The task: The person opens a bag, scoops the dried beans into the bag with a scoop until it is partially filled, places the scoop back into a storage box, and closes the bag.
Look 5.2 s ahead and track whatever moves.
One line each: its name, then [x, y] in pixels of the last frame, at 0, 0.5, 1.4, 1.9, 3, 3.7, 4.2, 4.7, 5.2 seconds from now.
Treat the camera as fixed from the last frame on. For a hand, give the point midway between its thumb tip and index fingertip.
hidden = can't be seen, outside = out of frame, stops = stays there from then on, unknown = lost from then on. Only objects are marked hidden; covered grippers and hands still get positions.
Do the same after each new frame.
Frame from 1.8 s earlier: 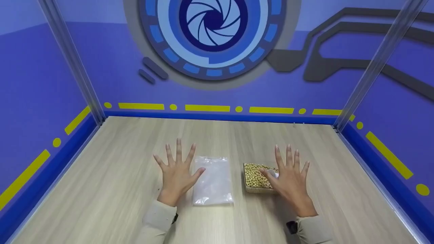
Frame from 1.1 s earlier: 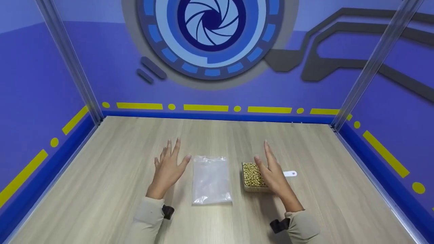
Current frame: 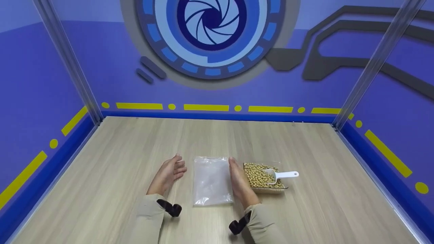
clear plastic zip bag: [213, 181] [206, 181] [202, 186] [201, 189] [205, 179] [207, 182] [206, 183] stops
left hand: [183, 160] [184, 164] [189, 170] [193, 172] [200, 157] [209, 159] [211, 159] [212, 154] [218, 162]
right hand: [235, 161] [231, 165] [220, 173] [220, 175] [227, 166] [233, 161] [231, 168] stops

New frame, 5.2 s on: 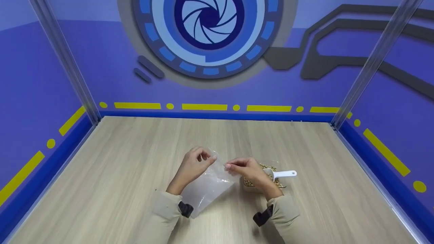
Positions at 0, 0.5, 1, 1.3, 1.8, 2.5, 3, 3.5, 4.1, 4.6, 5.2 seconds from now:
left hand: [216, 161] [223, 166] [223, 168] [223, 169] [223, 169] [223, 171] [223, 172] [224, 172] [223, 173] [221, 175] [222, 178]

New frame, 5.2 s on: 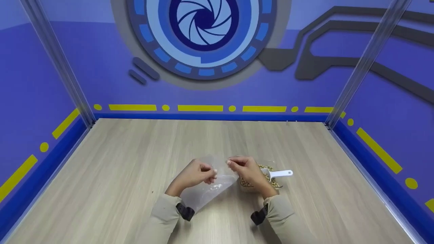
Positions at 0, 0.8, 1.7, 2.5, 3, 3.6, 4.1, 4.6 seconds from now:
clear plastic zip bag: [206, 186] [209, 173] [211, 170] [211, 174] [210, 179] [207, 184] stops
left hand: [218, 178] [214, 183] [213, 176] [214, 159] [220, 164] [223, 171] stops
right hand: [230, 165] [234, 159] [236, 161] [233, 163] [232, 164] [230, 164] [232, 165] [240, 161]

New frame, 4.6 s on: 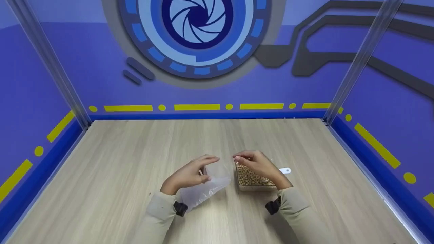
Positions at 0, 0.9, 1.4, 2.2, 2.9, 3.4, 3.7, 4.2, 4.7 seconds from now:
white plastic scoop: [285, 171] [265, 173] [265, 172] [263, 172] [263, 172] stops
right hand: [237, 160] [269, 172] [271, 178] [270, 179] [271, 177] stops

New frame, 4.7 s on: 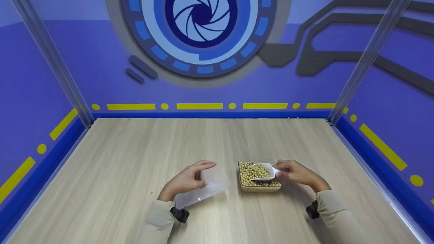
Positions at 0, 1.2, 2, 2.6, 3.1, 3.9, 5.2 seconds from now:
white plastic scoop: [264, 172] [263, 171] [262, 169] [263, 169] [262, 166] [246, 166] [235, 169]
right hand: [275, 176] [275, 175] [275, 175] [276, 174] [275, 171] [259, 170] [249, 170]

